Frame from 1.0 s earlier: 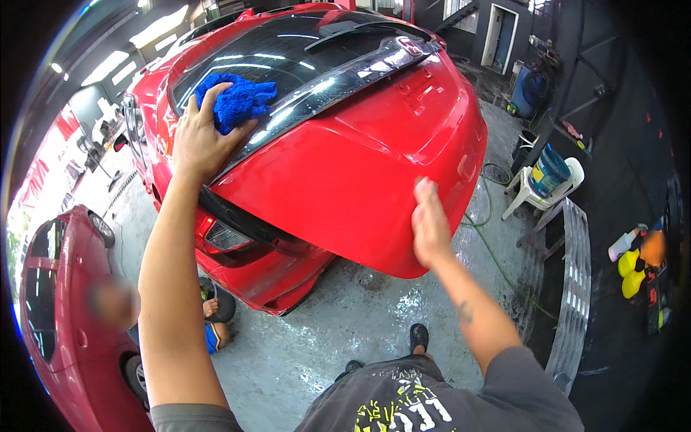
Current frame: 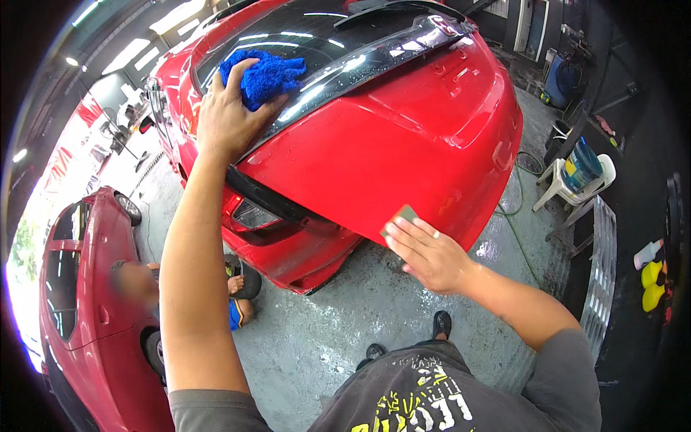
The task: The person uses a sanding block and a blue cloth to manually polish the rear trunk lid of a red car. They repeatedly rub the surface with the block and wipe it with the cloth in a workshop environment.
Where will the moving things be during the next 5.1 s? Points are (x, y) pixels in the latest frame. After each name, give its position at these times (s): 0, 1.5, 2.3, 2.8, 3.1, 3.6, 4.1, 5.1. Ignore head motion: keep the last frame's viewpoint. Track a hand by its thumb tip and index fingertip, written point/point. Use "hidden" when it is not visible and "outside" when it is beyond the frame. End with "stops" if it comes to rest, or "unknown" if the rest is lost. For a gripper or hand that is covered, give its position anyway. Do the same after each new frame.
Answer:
small grey sanding block: (401, 221) (335, 129) (395, 191) (476, 159) (437, 163) (447, 175) (397, 190) (349, 198)
right hand: (401, 267)/(383, 234) (309, 180)/(312, 137) (368, 237)/(375, 197) (465, 169)/(470, 155) (418, 187)/(423, 159) (446, 210)/(436, 183) (411, 242)/(389, 211) (354, 246)/(333, 210)

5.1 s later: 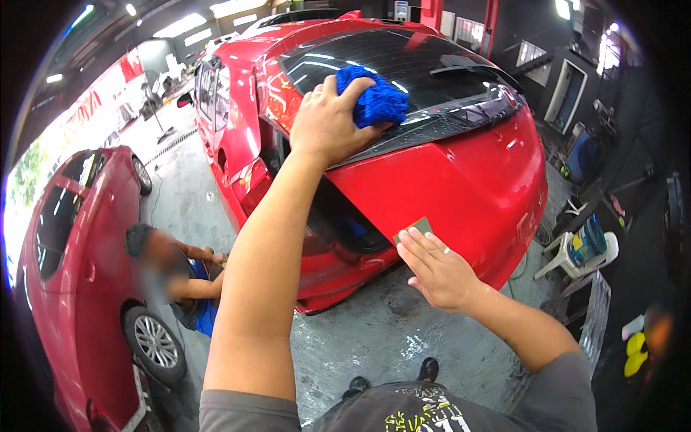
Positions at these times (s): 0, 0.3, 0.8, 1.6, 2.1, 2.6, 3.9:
blue microfiber cloth: (373, 98) (372, 97) (367, 99) (359, 98) (366, 96) (357, 94) (348, 93)
small grey sanding block: (413, 232) (360, 169) (420, 156) (477, 222) (511, 224) (518, 246) (475, 298)
left hand: (385, 124)/(367, 81) (381, 125)/(368, 81) (376, 126)/(363, 82) (365, 121)/(355, 80) (372, 119)/(358, 81) (359, 115)/(348, 77) (351, 113)/(337, 73)
right hand: (406, 277)/(397, 240) (353, 226)/(345, 184) (393, 200)/(400, 159) (454, 245)/(464, 220) (492, 239)/(506, 221) (509, 249)/(517, 240) (461, 327)/(458, 305)

